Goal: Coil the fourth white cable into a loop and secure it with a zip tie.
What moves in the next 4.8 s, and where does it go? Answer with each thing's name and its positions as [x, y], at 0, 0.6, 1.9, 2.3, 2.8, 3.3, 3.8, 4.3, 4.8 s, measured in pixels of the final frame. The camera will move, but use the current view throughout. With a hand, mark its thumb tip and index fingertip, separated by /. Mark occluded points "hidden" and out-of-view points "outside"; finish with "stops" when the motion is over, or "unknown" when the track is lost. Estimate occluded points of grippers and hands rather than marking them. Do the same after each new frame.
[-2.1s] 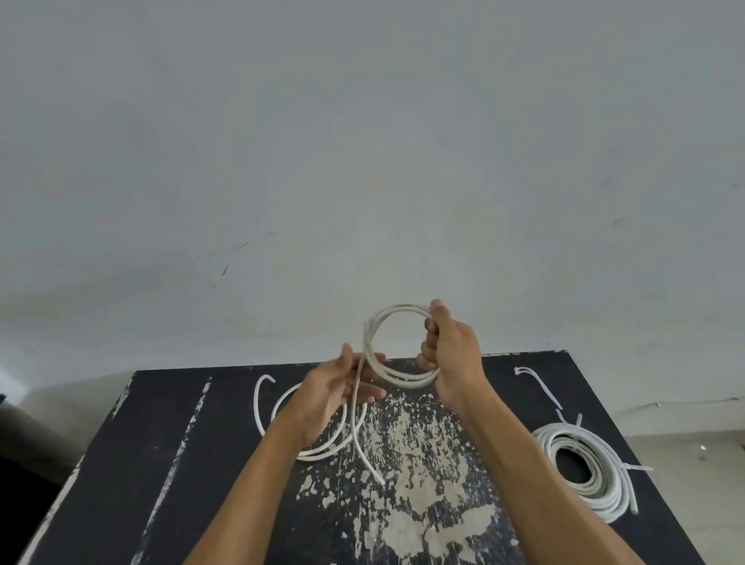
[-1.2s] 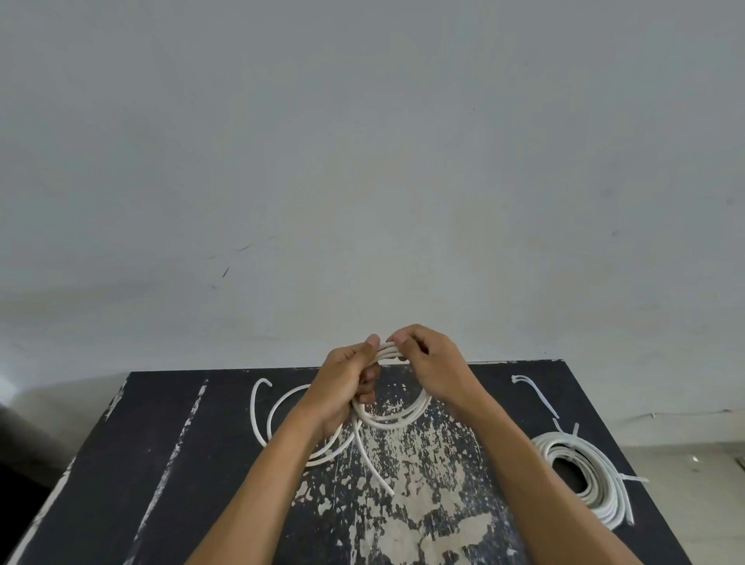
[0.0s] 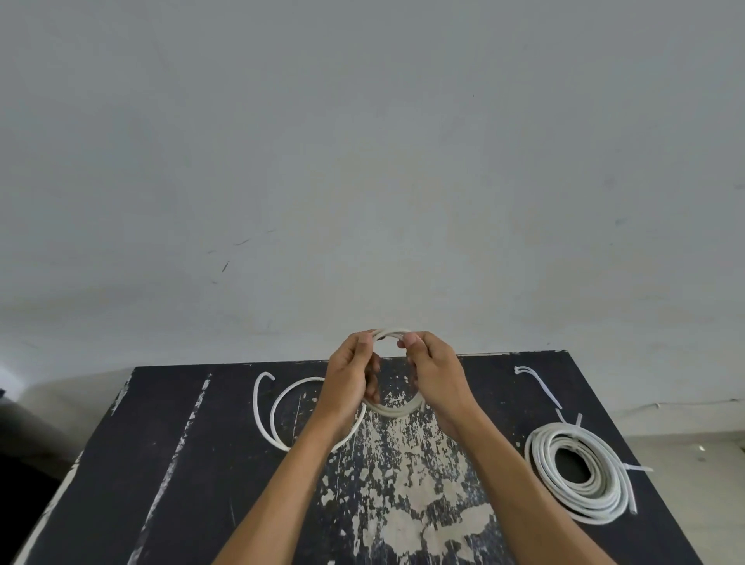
small off-white cable coil: [392, 373] [439, 380] [484, 362] [469, 360] [417, 390] [387, 399] [387, 399] [385, 386] [381, 383]
white zip tie: [540, 382] [540, 382] [525, 370] [514, 369] [439, 359] [396, 374] [391, 378] [392, 341] [384, 337]
left hand: [367, 336]/[386, 330] [421, 341]/[435, 349] [469, 337]/[479, 344] [454, 332]/[462, 334] [394, 359]/[400, 364] [353, 368]/[368, 385] [392, 385]/[375, 359] [372, 352]/[376, 345] [381, 334]/[366, 341]
right hand: [411, 332]/[396, 346] [474, 348]/[454, 358] [524, 378]/[521, 370] [521, 361]/[514, 353] [455, 344]/[449, 337] [404, 358]/[391, 358] [405, 348]/[395, 349] [395, 326]/[392, 321] [389, 320]/[385, 317]

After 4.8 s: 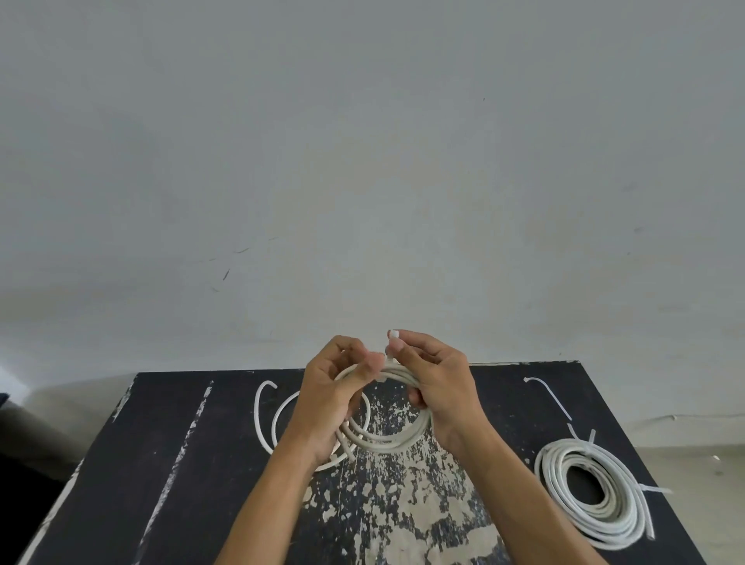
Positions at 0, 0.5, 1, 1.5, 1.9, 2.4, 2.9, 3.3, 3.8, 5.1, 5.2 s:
small off-white cable coil: [383, 408] [383, 412] [382, 415] [381, 417] [386, 418] [383, 415] [382, 427] [396, 440] [387, 430] [590, 469] [594, 472]
white zip tie: [387, 360] [381, 360] [382, 370] [382, 373] [389, 366] [382, 376] [379, 384] [396, 361] [380, 368] [586, 417] [593, 425]
left hand: [383, 356]/[368, 361] [388, 359]/[373, 362] [383, 368]/[379, 358] [388, 367]/[381, 359] [392, 366]/[387, 361] [386, 362]/[389, 364] [384, 367]/[387, 366] [393, 385]/[398, 386] [379, 375]/[383, 377] [560, 466]/[551, 438] [565, 470]/[565, 451]
right hand: [392, 339]/[389, 335] [393, 347]/[383, 340] [390, 355]/[382, 357] [392, 356]/[383, 356] [394, 356]/[388, 364] [386, 354]/[384, 361] [378, 350]/[377, 358] [396, 321]/[393, 328] [402, 333]/[391, 348] [619, 474]/[617, 453] [625, 481]/[622, 460]

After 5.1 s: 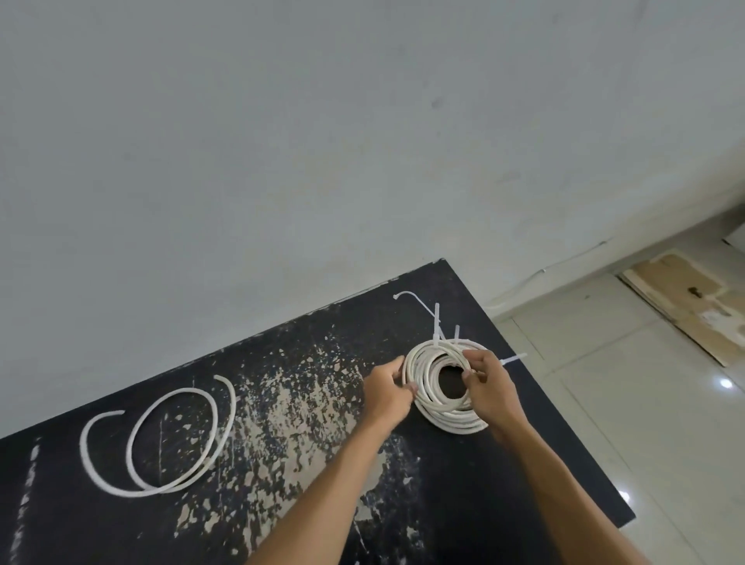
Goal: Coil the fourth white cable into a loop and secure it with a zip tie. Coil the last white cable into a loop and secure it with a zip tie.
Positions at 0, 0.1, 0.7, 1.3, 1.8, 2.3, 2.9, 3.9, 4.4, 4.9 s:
white cable loop: [166, 440] [166, 440] [166, 440] [166, 440] [171, 439] [181, 435] [215, 422] [176, 402] [195, 421] [189, 413]
white zip tie: [436, 325] [446, 329] [456, 334] stops
left hand: [416, 386]/[408, 358] [423, 385]/[424, 365] [429, 386]/[420, 360] [344, 395]/[340, 368] [178, 486]/[189, 471] [107, 459]/[117, 460] [84, 441]/[94, 440] [74, 412]/[44, 372] [81, 402]/[86, 381] [78, 417]/[92, 388]
right hand: [467, 372]/[461, 355] [476, 373]/[471, 355] [476, 381]/[475, 363] [409, 385]/[411, 361] [254, 424]/[257, 405] [195, 439]/[207, 425] [213, 378]/[213, 373] [128, 363]/[114, 404] [148, 362]/[133, 392] [172, 370]/[156, 385]

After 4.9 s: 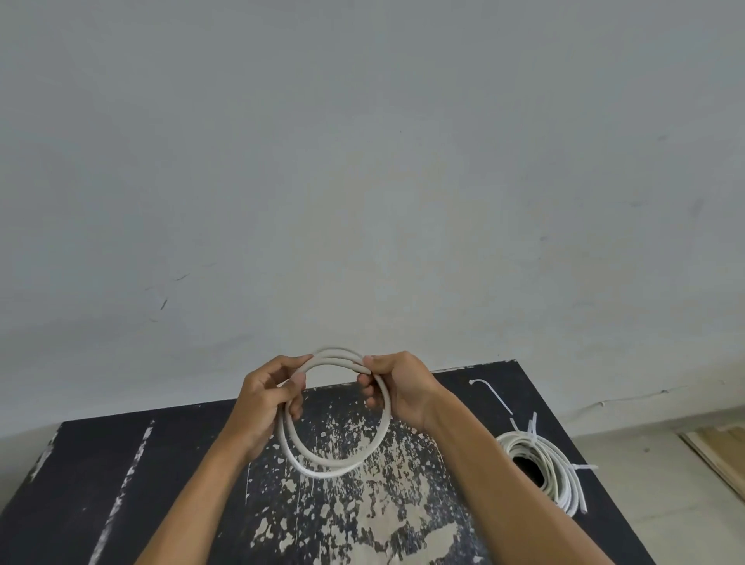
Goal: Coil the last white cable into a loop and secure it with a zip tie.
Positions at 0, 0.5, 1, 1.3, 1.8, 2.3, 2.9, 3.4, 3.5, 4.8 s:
white cable loop: [334, 412] [344, 425] [334, 410] [325, 419] [345, 390] [331, 401] [324, 392] [319, 374] [320, 389] [336, 393]
left hand: [304, 377]/[312, 362] [311, 365]/[322, 360] [297, 369]/[302, 358] [313, 369]/[320, 355] [309, 374]/[319, 370] [273, 373]/[281, 373] [279, 357]/[287, 357] [278, 349]/[288, 334] [286, 351]/[296, 338] [293, 375]/[304, 365]
right hand: [364, 364]/[351, 372] [350, 357]/[360, 364] [350, 358]/[359, 375] [336, 359]/[338, 358] [374, 330]/[363, 350] [366, 337]/[350, 355] [367, 341]/[347, 356] [355, 375]/[348, 364] [345, 370]/[352, 339] [369, 368]/[367, 363]

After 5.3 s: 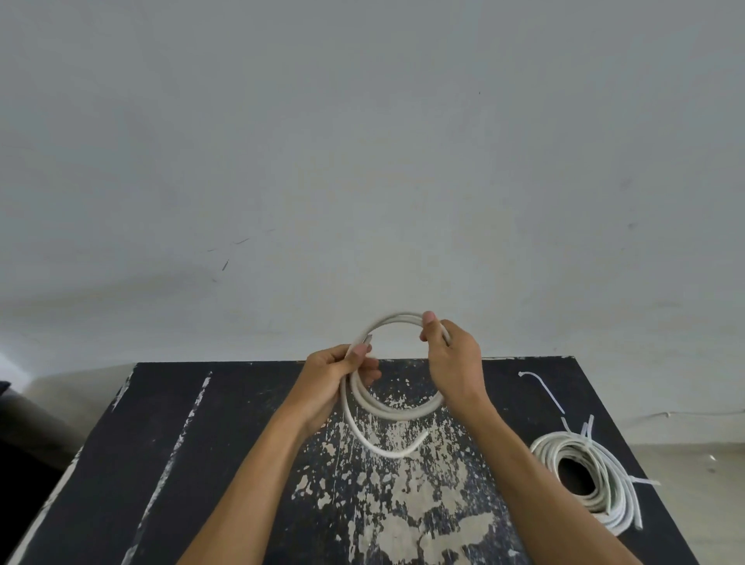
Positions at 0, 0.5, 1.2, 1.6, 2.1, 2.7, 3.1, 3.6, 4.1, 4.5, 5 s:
white cable loop: [395, 377] [383, 376] [389, 371] [390, 388] [404, 377] [442, 385] [475, 388] [497, 370] [490, 375] [429, 414] [389, 452]
white zip tie: [546, 387] [546, 387] [546, 387] [546, 387] [546, 387] [546, 387] [546, 387] [543, 377] [516, 360] [452, 350] [393, 383]
left hand: [364, 347]/[374, 350] [351, 344]/[351, 321] [353, 338]/[365, 334] [362, 318]/[375, 336] [381, 341]/[375, 326] [427, 325]/[434, 329] [466, 339]/[465, 346] [487, 332]/[488, 338] [478, 334]/[481, 339] [425, 357]/[429, 362] [393, 414]/[383, 374]
right hand: [431, 311]/[421, 339] [427, 336]/[413, 347] [431, 325]/[422, 337] [409, 330]/[410, 318] [449, 326]/[429, 345] [468, 343]/[463, 351] [513, 355]/[497, 367] [541, 387]/[546, 379] [520, 367]/[513, 365] [441, 360]/[435, 364] [390, 374]/[380, 387]

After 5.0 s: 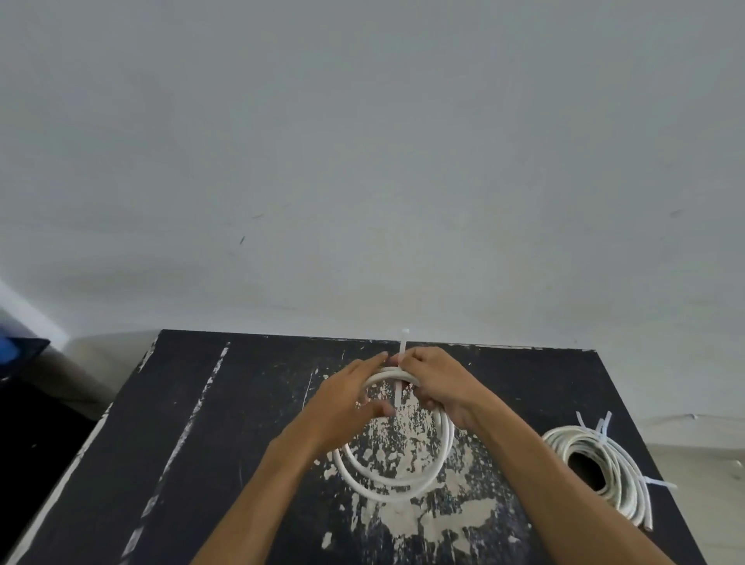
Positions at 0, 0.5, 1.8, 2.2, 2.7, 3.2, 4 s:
white cable loop: [392, 433] [368, 425] [359, 417] [362, 421] [363, 412] [371, 425] [480, 393]
white zip tie: [400, 366] [370, 345] [368, 353] [368, 360] [363, 355] [380, 342] [488, 338]
left hand: [398, 396]/[392, 357] [374, 351]/[375, 366] [374, 344]/[375, 341] [374, 345]/[380, 344] [368, 340]/[375, 347] [374, 352]/[380, 361] [443, 387]/[444, 363]
right hand: [398, 357]/[388, 369] [380, 328]/[368, 330] [374, 320]/[370, 335] [372, 331]/[370, 337] [368, 326]/[367, 334] [396, 311]/[392, 321] [516, 383]/[522, 372]

